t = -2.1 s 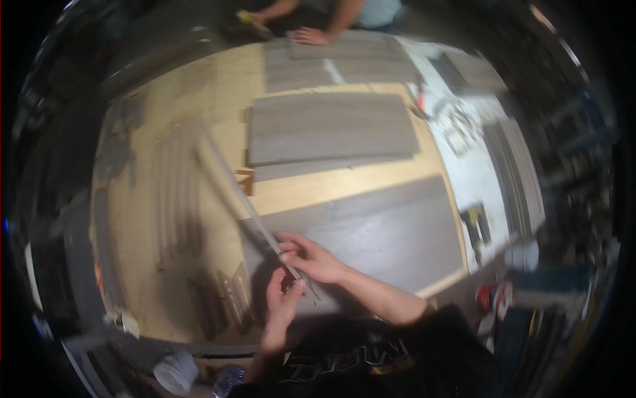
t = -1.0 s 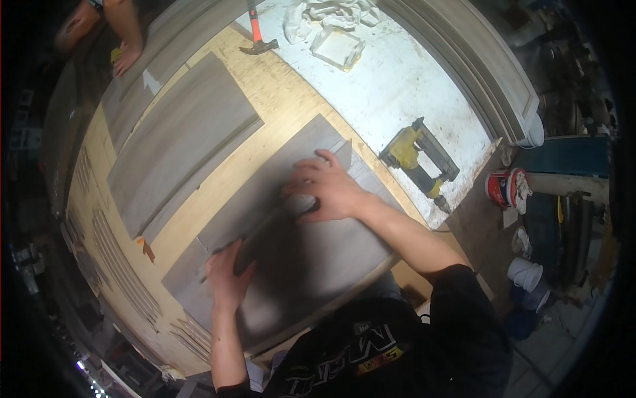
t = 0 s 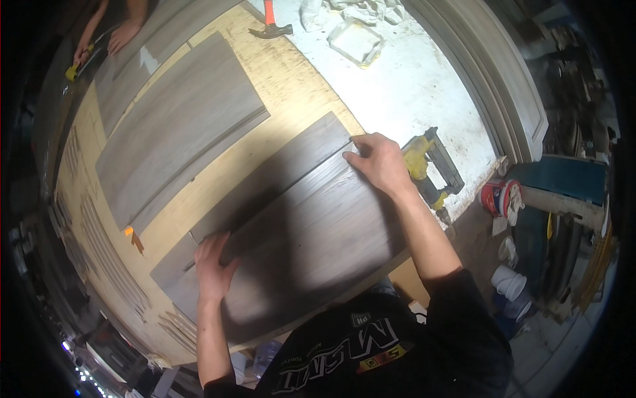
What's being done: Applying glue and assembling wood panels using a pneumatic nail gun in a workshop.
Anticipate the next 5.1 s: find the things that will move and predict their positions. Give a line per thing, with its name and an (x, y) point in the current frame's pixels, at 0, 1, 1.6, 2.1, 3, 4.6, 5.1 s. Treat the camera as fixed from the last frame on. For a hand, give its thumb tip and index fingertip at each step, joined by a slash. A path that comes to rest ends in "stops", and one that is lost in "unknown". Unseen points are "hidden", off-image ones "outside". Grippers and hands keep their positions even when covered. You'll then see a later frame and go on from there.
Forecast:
long mitered gray wood strip: (272, 209) (252, 230) (248, 244) (215, 269) (215, 269) (266, 223) (266, 223)
short mitered gray wood strip: hidden (180, 338) (180, 338) (180, 338) (230, 305) (342, 207) (342, 205)
left hand: (236, 261)/(226, 235) (215, 256)/(191, 245) (197, 267)/(187, 265) (191, 336)/(183, 330) (248, 350)/(243, 341) (321, 207)/(316, 180) (324, 206)/(319, 178)
right hand: (348, 155)/(358, 142) (359, 143)/(369, 132) (350, 151)/(357, 139) (374, 180)/(378, 156) (220, 327)/(217, 307) (339, 209)/(348, 180) (340, 209)/(349, 179)

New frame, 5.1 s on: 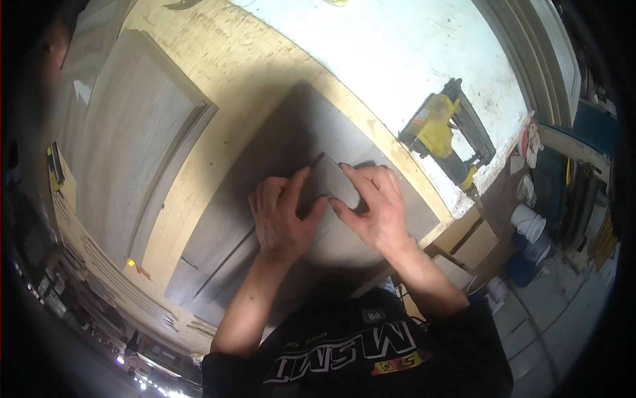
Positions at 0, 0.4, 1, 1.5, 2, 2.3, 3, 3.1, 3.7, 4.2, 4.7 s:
short mitered gray wood strip: (344, 189) (349, 188) (355, 186) (354, 186) (356, 186) (358, 185) (357, 191) (357, 192) (353, 222) (377, 215) (429, 221)
right hand: (340, 204)/(345, 167) (352, 215)/(363, 181) (353, 209)/(368, 179) (359, 206)/(374, 180) (360, 206)/(370, 172) (361, 204)/(372, 170) (365, 212)/(371, 181) (364, 212)/(369, 185) (372, 233)/(373, 218) (389, 231)/(402, 214) (455, 212)/(421, 190)

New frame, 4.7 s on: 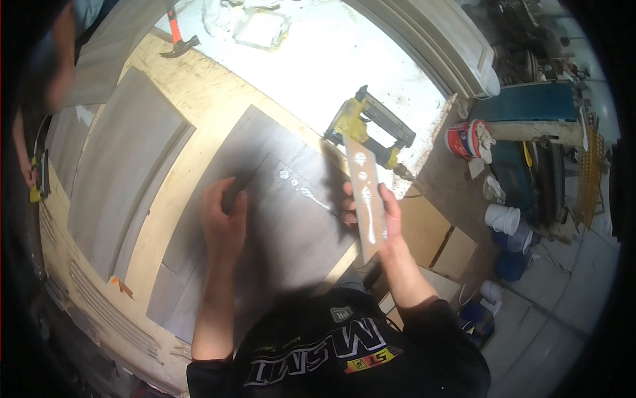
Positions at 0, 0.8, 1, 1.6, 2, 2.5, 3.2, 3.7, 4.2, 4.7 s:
short mitered gray wood strip: (365, 197) (312, 185) (298, 188) (294, 185) (295, 186) (294, 184) (291, 186) (289, 185) (289, 185) (288, 197)
left hand: (242, 196)/(232, 182) (274, 189)/(259, 166) (273, 190)/(260, 167) (270, 192)/(259, 170) (268, 198)/(257, 173) (267, 199)/(254, 172) (271, 196)/(257, 172) (273, 198)/(260, 173) (273, 193)/(259, 170) (273, 192)/(255, 171)
right hand: (385, 184)/(352, 175) (320, 206)/(323, 178) (308, 205)/(304, 179) (297, 200)/(294, 174) (297, 202)/(292, 176) (296, 203)/(291, 176) (295, 199)/(291, 174) (299, 203)/(294, 178) (299, 201)/(293, 177) (294, 186)/(299, 161)

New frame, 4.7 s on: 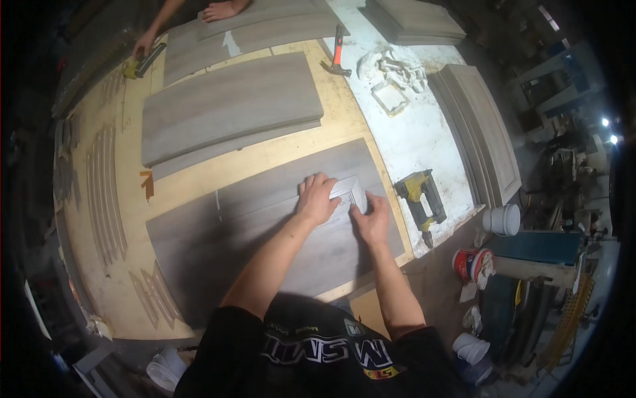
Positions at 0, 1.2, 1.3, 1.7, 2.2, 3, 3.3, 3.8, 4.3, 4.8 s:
long mitered gray wood strip: (275, 212) (269, 214) (262, 213) stops
short mitered gray wood strip: (362, 202) (364, 210) (364, 217) stops
long mitered gray wood strip: (115, 192) (115, 192) (115, 192) (119, 186) (156, 239) (285, 301) (272, 299) (285, 302) (312, 290) (315, 279)
left hand: (338, 202)/(336, 180) (346, 202)/(343, 184) (325, 214)/(318, 192) (134, 246)/(127, 243) (190, 298)/(191, 290) (203, 326)/(193, 309) (267, 303)/(286, 297) (258, 314)/(258, 298) (258, 320)/(253, 301) (271, 302)/(269, 282)
right hand: (354, 207)/(367, 192) (369, 202)/(381, 184) (373, 203)/(385, 186) (347, 265)/(356, 250) (171, 263)/(173, 258) (353, 268)/(346, 258) (342, 285)/(336, 277) (351, 275)/(342, 283) (343, 269)/(338, 280) (356, 253)/(350, 265)

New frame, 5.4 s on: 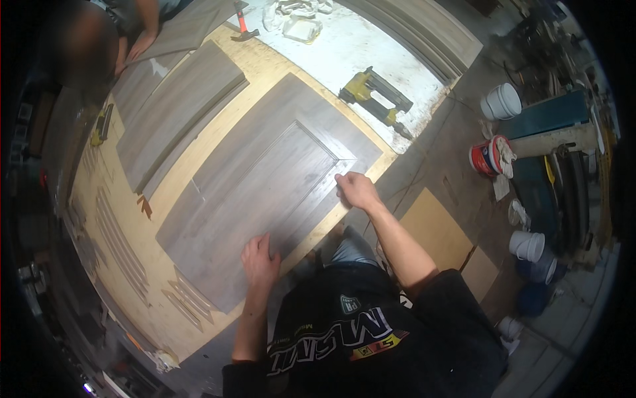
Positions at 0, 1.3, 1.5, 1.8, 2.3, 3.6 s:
long mitered gray wood strip: (241, 177) (241, 177) (238, 180) (242, 186) (289, 182) (289, 182)
short mitered gray wood strip: (326, 140) (326, 140) (319, 133) (331, 146) (348, 167) (337, 160)
long mitered gray wood strip: (306, 215) (295, 219) (293, 220) (298, 231) (312, 245) (312, 240)
thin gray wood panel: (272, 197) (272, 197) (264, 200) (269, 208) (290, 220) (285, 213)
left hand: (277, 254)/(268, 234) (221, 263)/(202, 262) (217, 265)/(204, 267) (225, 274)/(214, 273) (262, 267)/(239, 251) (353, 204)/(357, 180)
right hand: (338, 175)/(342, 189) (347, 146)/(352, 136) (333, 151)/(335, 130) (346, 165)/(348, 143) (379, 190)/(382, 169) (383, 179)/(379, 173)

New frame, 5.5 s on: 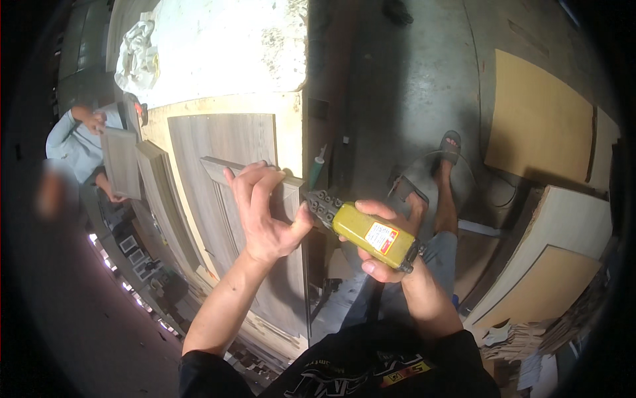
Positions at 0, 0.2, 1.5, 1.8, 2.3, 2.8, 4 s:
long mitered gray wood strip: (225, 227) (225, 227) (214, 256) (216, 259) (223, 240) stops
short mitered gray wood strip: (248, 173) (248, 174) (297, 202) (299, 204) (300, 255) (297, 258) (290, 256)
long mitered gray wood strip: (297, 265) (297, 265) (325, 291) (330, 293) (276, 310) (268, 305) (265, 298)
thin gray wood panel: (260, 256) (260, 256) (278, 270) (284, 270) (263, 271) (259, 270) (255, 269)
yellow pneumatic nail gun: (368, 233) (366, 234) outside (205, 39) (438, 136) (430, 174) (244, 46)
left hand: (312, 207)/(280, 175) (311, 208)/(279, 174) (259, 178)/(236, 186) (262, 178)/(239, 186) (307, 224)/(270, 204) (304, 223)/(272, 208) (278, 222)/(266, 211)
right hand: (361, 265)/(354, 207) (359, 266)/(352, 208) (359, 27)/outside (194, 56)/(115, 53) (419, 232)/(379, 92) (374, 234)/(377, 137) (299, 230)/(292, 211)

